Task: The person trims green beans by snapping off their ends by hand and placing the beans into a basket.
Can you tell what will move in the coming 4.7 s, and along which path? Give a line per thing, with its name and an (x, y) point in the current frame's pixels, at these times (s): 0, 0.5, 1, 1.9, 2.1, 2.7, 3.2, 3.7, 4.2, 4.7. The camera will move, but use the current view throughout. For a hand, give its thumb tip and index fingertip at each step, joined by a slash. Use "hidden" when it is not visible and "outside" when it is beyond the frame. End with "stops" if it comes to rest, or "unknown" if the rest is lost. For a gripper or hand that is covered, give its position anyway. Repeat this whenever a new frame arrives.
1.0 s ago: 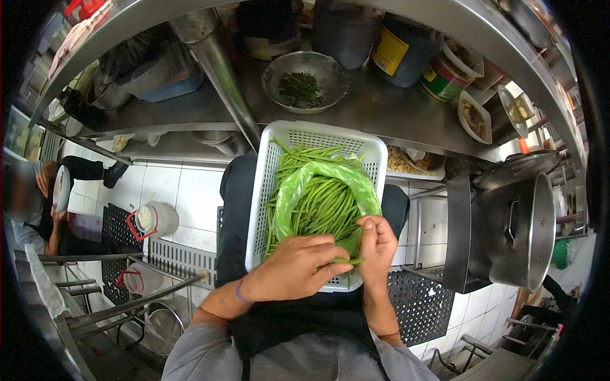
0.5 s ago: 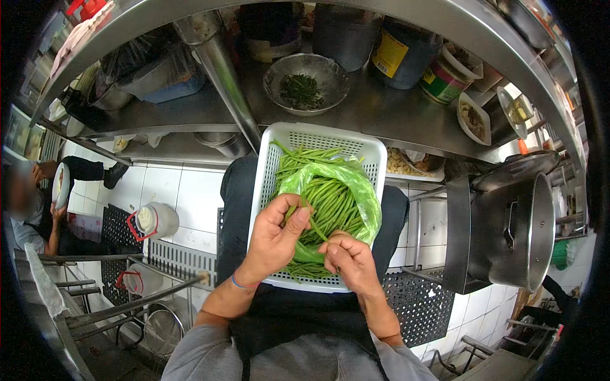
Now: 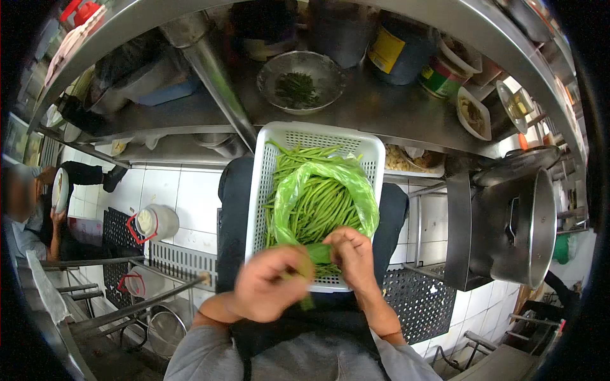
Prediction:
small bunch of green beans: (301, 288) (282, 205) (292, 215) (310, 247) (306, 241) (305, 239) (303, 243) (283, 214) (316, 238) (313, 238)
left hand: (310, 277)/(302, 276) (295, 213)/(296, 207) (310, 215)/(314, 214) (323, 257)/(321, 251) (318, 248)/(315, 257) (313, 240)/(305, 255) (317, 250)/(311, 264) (298, 218)/(299, 217) (330, 246)/(329, 229) (324, 246)/(323, 246)
right hand: (334, 237)/(329, 250) (308, 227)/(313, 224) (338, 222)/(342, 225) (341, 232)/(337, 236) (356, 230)/(353, 231) (329, 253)/(327, 245) (359, 222)/(353, 223) (317, 192)/(320, 185) (334, 244)/(332, 236) (342, 223)/(345, 217)

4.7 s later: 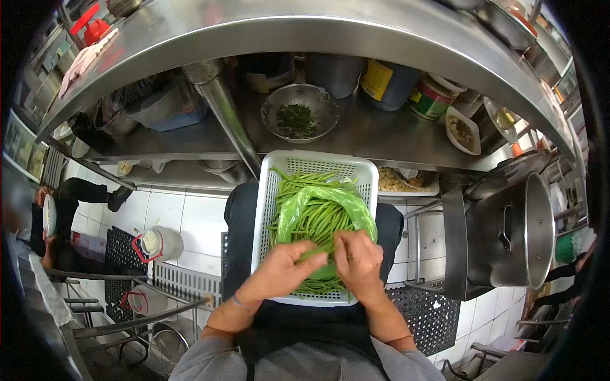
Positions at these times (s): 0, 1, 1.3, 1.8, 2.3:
small bunch of green beans: (314, 252) (283, 230) (343, 301) (252, 224) (258, 223)
left hand: (323, 259)/(323, 260) (295, 228)/(299, 228) (349, 298)/(349, 290) (256, 211)/(263, 221) (274, 220)/(271, 224)
right hand: (339, 238)/(341, 233) (312, 257)/(309, 259) (321, 249)/(315, 253) (321, 237)/(319, 232) (317, 239)/(313, 230)

